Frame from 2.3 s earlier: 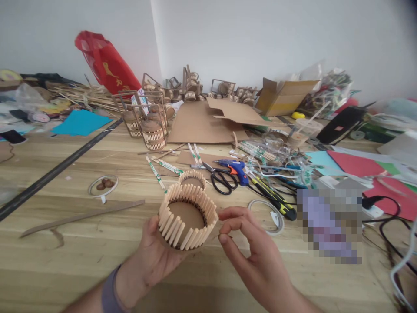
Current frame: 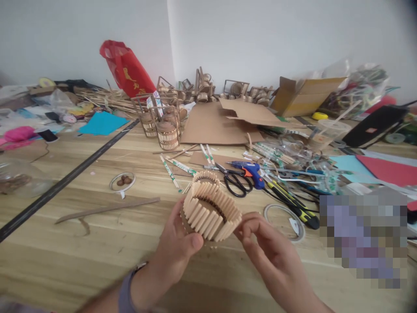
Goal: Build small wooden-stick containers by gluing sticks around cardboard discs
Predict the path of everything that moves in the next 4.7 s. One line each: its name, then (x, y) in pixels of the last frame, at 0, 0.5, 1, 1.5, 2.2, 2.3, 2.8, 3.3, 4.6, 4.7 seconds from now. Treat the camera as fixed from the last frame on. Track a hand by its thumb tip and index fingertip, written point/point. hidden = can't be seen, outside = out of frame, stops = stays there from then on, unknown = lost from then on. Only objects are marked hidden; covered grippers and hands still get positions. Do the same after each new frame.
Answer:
round wooden-stick container: (210, 211) (205, 202) (204, 202) (204, 209) (217, 225) (218, 223) (213, 219) (194, 206) (210, 227) (210, 227)
narrow cardboard strip: hidden hidden (223, 267) (211, 240) (215, 260) (216, 257) (222, 251) (201, 231) hidden hidden
left hand: (200, 235)/(200, 195) (200, 222)/(194, 191) (195, 215)/(197, 185) (178, 216)/(196, 199) (190, 230)/(208, 223) (193, 225)/(211, 218) (219, 254)/(214, 200) (182, 219)/(200, 201) (206, 256)/(219, 204) (206, 256)/(219, 203)

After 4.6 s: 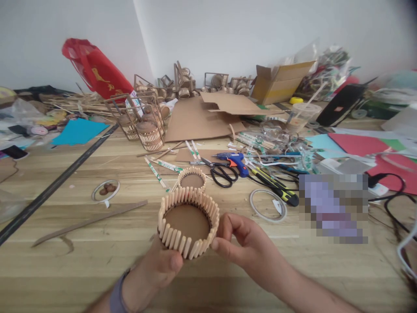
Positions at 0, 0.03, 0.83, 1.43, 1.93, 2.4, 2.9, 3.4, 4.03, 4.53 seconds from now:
round wooden-stick container: (188, 223) (188, 222) (193, 221) (193, 220) (205, 220) (215, 212) (214, 202) stops
left hand: (182, 251)/(200, 198) (182, 251)/(200, 197) (184, 242)/(209, 200) (182, 240)/(208, 204) (203, 255)/(196, 192) (212, 227)/(204, 199) (202, 218)/(201, 198) (198, 218)/(197, 199) (198, 221)/(200, 201) (201, 227)/(206, 211)
right hand: (207, 239)/(229, 247) (207, 240)/(229, 246) (209, 242)/(230, 242) (212, 243)/(232, 246) (211, 255)/(212, 194) (229, 231)/(230, 220) (227, 215)/(222, 203) (273, 166)/(271, 172) (274, 121)/(277, 117) (261, 141)/(258, 140)

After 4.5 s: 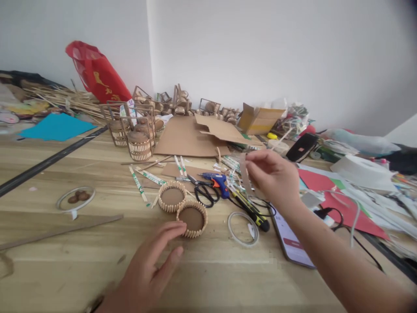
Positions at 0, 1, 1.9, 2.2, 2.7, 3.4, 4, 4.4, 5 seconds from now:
narrow cardboard strip: (246, 177) (209, 235) (216, 237) (243, 190) hidden hidden hidden hidden hidden
narrow cardboard strip: hidden hidden hidden hidden hidden hidden (267, 127) (244, 165) (195, 248)
left hand: (177, 247)/(185, 230) (167, 233)/(169, 235) (165, 225)/(166, 230) (172, 227)/(170, 213) (175, 238)/(177, 229) (180, 244)/(185, 248) (183, 250)/(187, 256) (178, 277)/(192, 293) (162, 244)/(148, 264)
right hand: (240, 169)/(238, 167) (217, 235)/(216, 243) (225, 235)/(227, 243) (240, 194)/(240, 200) (257, 158)/(259, 157) (252, 153)/(254, 151) (292, 106)/(291, 104) (198, 269)/(196, 255) (232, 260)/(217, 249)

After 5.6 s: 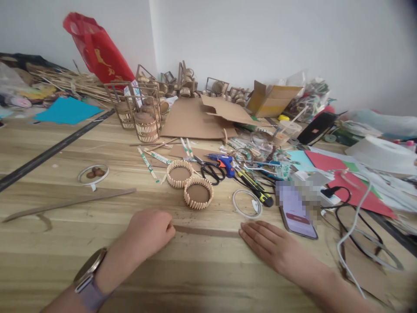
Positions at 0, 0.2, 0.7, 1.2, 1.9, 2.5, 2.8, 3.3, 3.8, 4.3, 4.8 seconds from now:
narrow cardboard strip: (208, 232) (213, 233) (219, 232) (223, 233) (207, 221) (253, 224) (198, 215) (213, 219) (199, 231) (192, 230) (189, 242)
thin roll of white double-sided tape: (247, 203) (247, 203) (247, 203) (244, 202) (217, 194) (211, 199) (224, 198) (240, 246) (224, 262) (212, 248) (216, 261)
left hand: (166, 223)/(164, 232) (167, 225)/(177, 226) (182, 230)/(189, 237) (184, 234)/(188, 239) (192, 222)/(194, 227) (191, 225)/(196, 231) (180, 219)/(190, 214) (179, 234)/(188, 232) (180, 253)/(191, 237) (184, 263)/(190, 245) (183, 281)/(190, 260)
right hand: (257, 244)/(240, 234) (260, 244)/(243, 234) (242, 215)/(234, 212) (247, 212)/(247, 215) (216, 210)/(214, 211) (210, 222)/(203, 214) (232, 210)/(223, 210) (244, 218)/(248, 226) (208, 239)/(217, 240) (195, 232)/(206, 233) (197, 243)/(208, 246)

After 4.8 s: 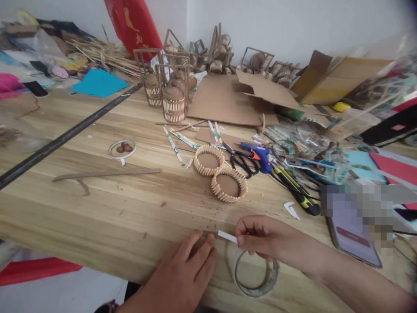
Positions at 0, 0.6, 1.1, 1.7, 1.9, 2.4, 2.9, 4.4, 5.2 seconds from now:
narrow cardboard strip: (214, 234) (207, 236) (205, 237) (205, 237) (205, 236) (205, 235) (207, 235) (216, 235) (222, 245)
thin roll of white double-sided tape: (256, 271) (237, 264) (237, 265) (237, 264) (238, 266) (239, 267) (239, 268) (251, 268) (252, 274)
left hand: (207, 271)/(214, 252) (197, 275)/(208, 256) (194, 272)/(205, 255) (197, 273)/(206, 257) (197, 274)/(205, 256) (194, 271)/(204, 256) (200, 272)/(207, 251) (200, 250)/(210, 234) (204, 246)/(210, 255)
right hand: (230, 242)/(240, 246) (214, 233)/(218, 241) (213, 234)/(215, 243) (213, 233)/(217, 244) (214, 234)/(217, 245) (214, 233)/(217, 244) (215, 232)/(217, 245) (226, 235)/(229, 243) (233, 247)/(232, 257)

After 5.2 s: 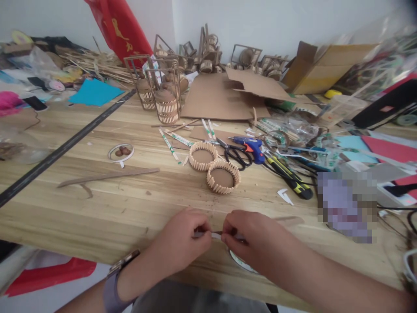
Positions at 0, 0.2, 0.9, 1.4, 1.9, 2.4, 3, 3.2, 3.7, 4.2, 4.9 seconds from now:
narrow cardboard strip: (218, 232) (249, 230) (212, 236) (221, 236) (221, 236) (221, 235) (224, 235) (224, 235) (226, 235) (226, 235) (231, 239)
thin roll of white double-sided tape: (248, 256) (250, 258) (257, 267) (252, 271) (252, 270) (253, 270) (265, 265) (266, 265) (275, 258) (272, 259) (270, 262)
left hand: (202, 234)/(207, 242) (207, 234)/(208, 242) (194, 237)/(202, 244) (204, 247)/(210, 246) (201, 246)/(213, 238) (202, 249)/(216, 235) (207, 256)/(217, 243) (206, 257)/(217, 243) (204, 256)/(217, 242) (206, 257)/(217, 241) (219, 240)/(222, 238)
right hand: (229, 233)/(229, 243) (233, 252)/(228, 262) (228, 238)/(236, 247) (230, 237)/(236, 246) (229, 234)/(235, 246) (229, 234)/(234, 249) (230, 232)/(244, 247) (235, 234)/(245, 248) (241, 234)/(243, 242) (242, 232)/(243, 240) (244, 236)/(242, 244)

